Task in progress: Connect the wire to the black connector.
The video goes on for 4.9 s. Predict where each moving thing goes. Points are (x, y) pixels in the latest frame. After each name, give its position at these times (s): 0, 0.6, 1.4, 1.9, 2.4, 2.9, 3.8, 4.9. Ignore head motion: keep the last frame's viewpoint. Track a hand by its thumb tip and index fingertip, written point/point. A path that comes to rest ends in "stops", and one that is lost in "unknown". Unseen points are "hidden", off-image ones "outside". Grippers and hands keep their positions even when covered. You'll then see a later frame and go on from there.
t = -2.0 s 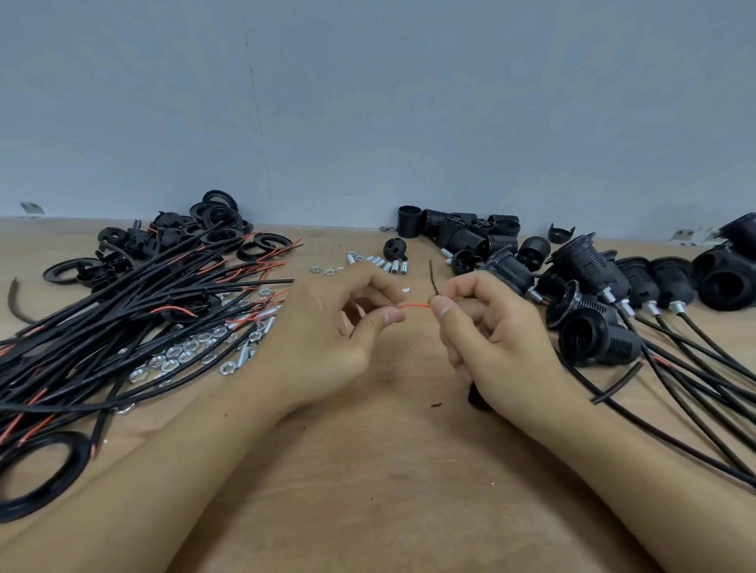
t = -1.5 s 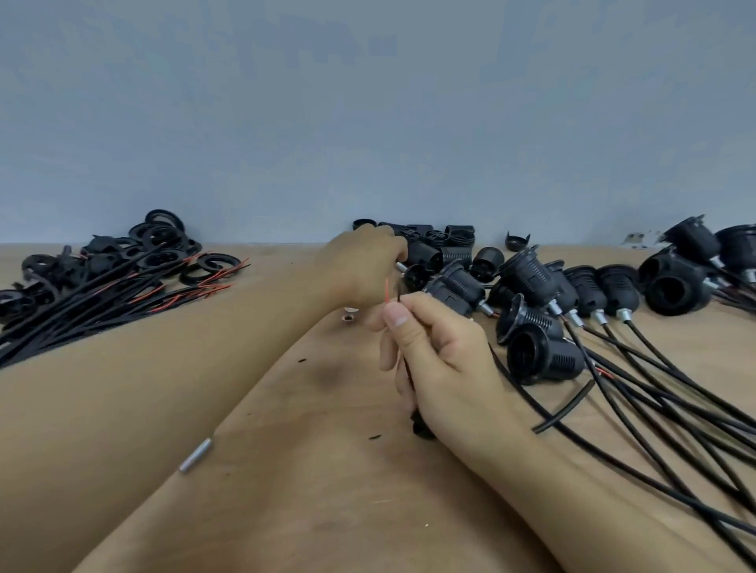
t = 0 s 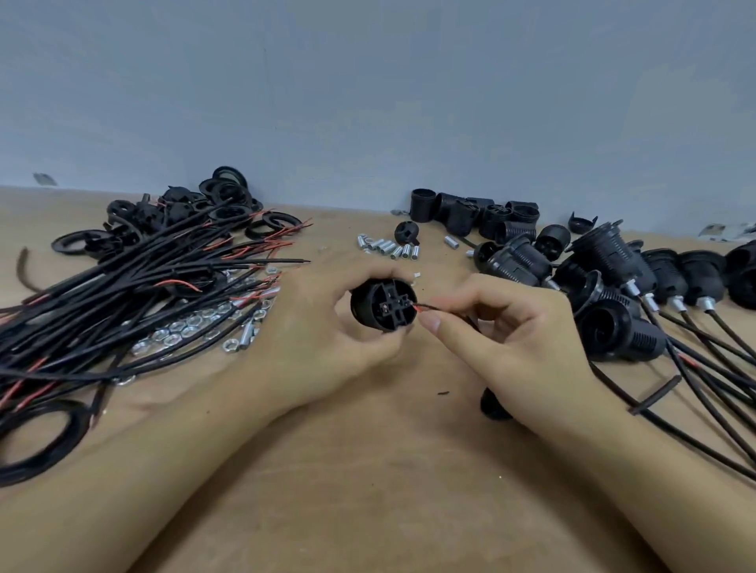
black cable with red and black leads: (470, 323) (488, 378) (482, 385) (482, 386) (481, 385) (477, 343) (480, 351) (471, 348)
black threaded socket body: (383, 304) (385, 302) (397, 312) (395, 325) (390, 316) (386, 318) (385, 328) (389, 344)
left hand: (406, 321)/(409, 282) (407, 315)/(413, 272) (413, 326)/(425, 279) (429, 333)/(430, 302) (423, 331)/(421, 286) (425, 334)/(423, 283) (418, 350)/(431, 310) (416, 366)/(424, 351)
right hand: (422, 316)/(424, 316) (439, 304)/(430, 332) (443, 314)/(444, 348) (434, 313)/(435, 350) (437, 287)/(419, 330) (423, 313)/(420, 316) (429, 314)/(415, 318) (407, 339)/(413, 322)

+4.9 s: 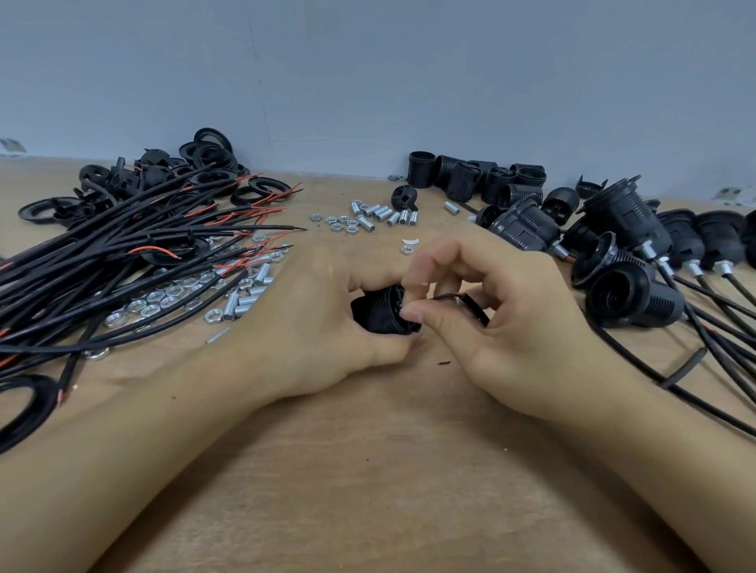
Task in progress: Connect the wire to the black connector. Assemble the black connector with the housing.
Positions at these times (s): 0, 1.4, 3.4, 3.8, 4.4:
black cable with red and black leads: (476, 311) (539, 376) (515, 398) (530, 411) (523, 408)
black socket cap with metal stem: hidden (442, 285) (411, 306) (417, 306) (421, 305)
black threaded socket body: (385, 311) (388, 271) (387, 295) (395, 301) (405, 300)
left hand: (414, 334)/(423, 317) (433, 310)/(441, 235) unknown
right hand: (404, 303)/(411, 283) (462, 272)/(440, 263) (422, 300)/(385, 315) (426, 304)/(398, 327) (416, 304)/(389, 320)

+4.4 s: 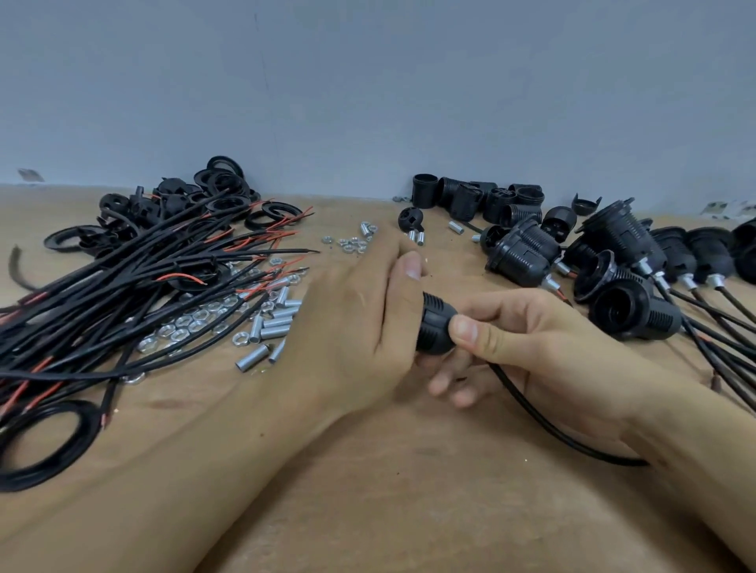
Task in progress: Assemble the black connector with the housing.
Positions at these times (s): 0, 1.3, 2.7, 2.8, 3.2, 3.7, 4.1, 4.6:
black cable with red and black leads: (543, 422) (550, 384) (567, 403) stops
black socket cap with metal stem: (444, 327) (480, 269) (467, 281) (467, 282) (464, 281) (462, 282) (466, 281) (455, 287)
black threaded socket body: (429, 323) (449, 250) (431, 269) (430, 271) (427, 273) (425, 275) (429, 271) (420, 287)
black plastic ring: (281, 211) (398, 208) (402, 261) (401, 262) (397, 262) (394, 268) (401, 260) (390, 284)
left hand: (410, 252)/(413, 266) (380, 212)/(386, 190) (397, 266)/(405, 226) (399, 274)/(403, 222) (399, 266)/(397, 238) (390, 281)/(399, 225) (360, 227)/(379, 207) (346, 190)/(374, 201)
right hand: (441, 327)/(413, 341) (481, 271)/(454, 269) (469, 289)/(452, 283) (465, 293)/(452, 284) (464, 296)/(449, 283) (463, 294)/(447, 285) (465, 291)/(450, 284) (462, 296)/(448, 292)

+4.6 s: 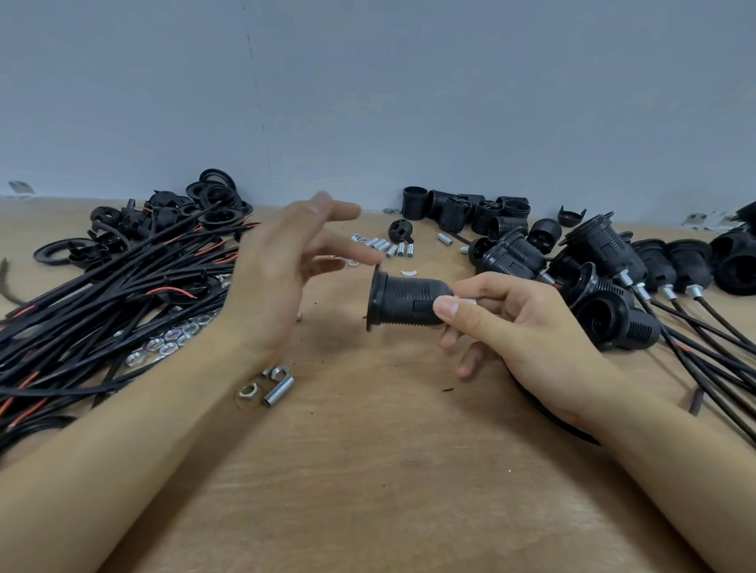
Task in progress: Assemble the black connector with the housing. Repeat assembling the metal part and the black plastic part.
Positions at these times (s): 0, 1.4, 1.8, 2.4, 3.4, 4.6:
black cable with red and black leads: (548, 413) (554, 407) (576, 405) hidden hidden (561, 303)
black socket cap with metal stem: (441, 300) (462, 279) (494, 254) hidden (645, 272) (645, 272)
black threaded socket body: (406, 300) (432, 273) (461, 243) hidden (663, 268) (663, 268)
black plastic ring: (376, 298) (408, 269) (439, 237) hidden (670, 262) (670, 262)
left hand: (333, 207)/(360, 216) (326, 204)/(372, 217) (320, 194)/(373, 241) (317, 249)/(320, 257) (239, 220)/(234, 200) (306, 290)/(295, 279)
right hand: (446, 309)/(433, 304) (463, 268)/(453, 291) (486, 248)/(492, 245) (648, 227)/(663, 204) (496, 265)/(486, 252) (465, 288)/(452, 284)

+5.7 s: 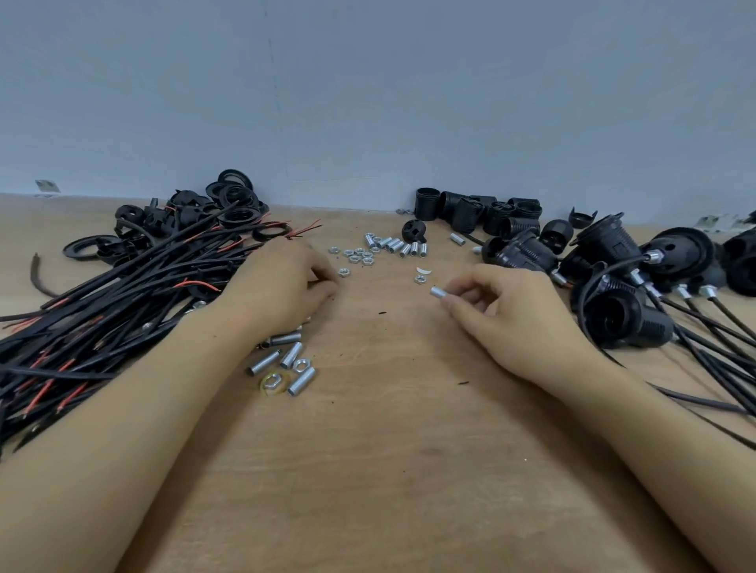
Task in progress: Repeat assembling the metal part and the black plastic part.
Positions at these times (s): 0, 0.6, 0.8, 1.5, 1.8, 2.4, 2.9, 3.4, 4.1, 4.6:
threaded metal tube: (439, 293) (437, 269) (429, 285) (429, 276) (431, 269) (422, 271) (430, 271) (435, 271) (437, 283) (436, 283)
small metal nut: hidden (420, 268) (417, 282) (421, 275) (421, 267) (417, 269) (425, 271) (435, 271) (436, 283) (438, 281)
left hand: (333, 279)/(340, 280) (416, 274)/(413, 255) (418, 271)/(420, 262) (425, 291)/(423, 258) (417, 268)/(418, 256) (408, 273)/(419, 262) (392, 293)/(412, 232) (391, 292)/(406, 224) (402, 287)/(417, 224) (408, 317)/(437, 233)
right hand: (443, 294)/(444, 301) (434, 281)/(437, 271) (428, 293)/(426, 282) (440, 272)/(433, 276) (438, 276)/(433, 260) (442, 267)/(435, 256) (439, 266)/(431, 266) (450, 257)/(443, 273) (448, 262)/(440, 287) (448, 262)/(443, 290)

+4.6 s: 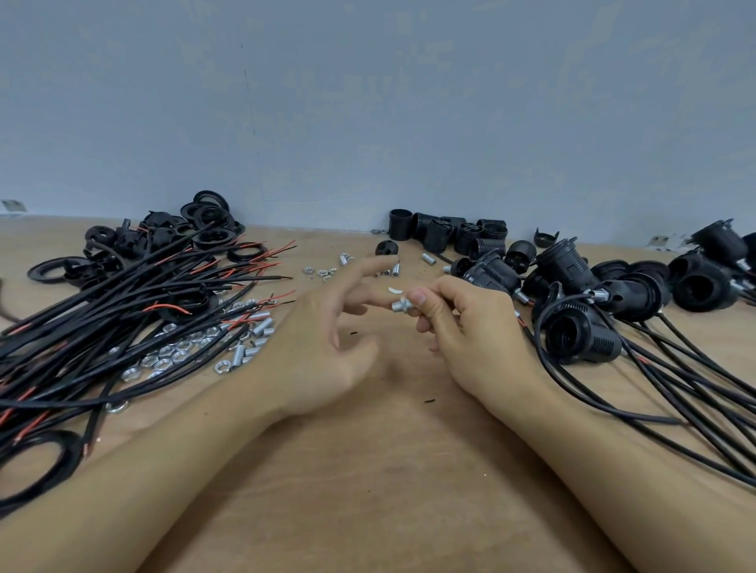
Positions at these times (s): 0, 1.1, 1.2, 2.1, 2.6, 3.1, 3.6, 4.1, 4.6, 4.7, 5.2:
threaded metal tube: (403, 305) (418, 291) (424, 288) (405, 332) (408, 322) (411, 285) (404, 296) (405, 296) (413, 295) (410, 290) (416, 295)
small metal nut: (404, 304) (423, 291) (428, 288) (404, 332) (407, 323) (413, 285) (402, 295) (407, 296) stops
black cable with red and black leads: hidden (274, 242) (294, 243) hidden hidden hidden hidden hidden hidden hidden hidden
small black plastic cap: (387, 249) (387, 249) (387, 249) (387, 249) (396, 244) (388, 284) (384, 289) (388, 296) (394, 298) stops
left hand: (374, 339)/(402, 258) (252, 251)/(272, 229) (277, 252)/(304, 231) (264, 258)/(274, 248) (391, 253)/(398, 247) (386, 266)/(386, 264) (382, 274)/(389, 277) (387, 290)/(399, 276) (390, 277)/(409, 286) (389, 271)/(410, 284) (397, 271)/(415, 300)
right hand: (413, 285)/(410, 311) (430, 282)/(424, 302) (434, 285)/(428, 294) (407, 330)/(400, 322) (413, 321)/(406, 316) (418, 286)/(414, 277) (406, 301)/(402, 285) (413, 296)/(408, 296) (418, 286)/(415, 296) (415, 293)/(414, 288) (419, 297)/(416, 289)

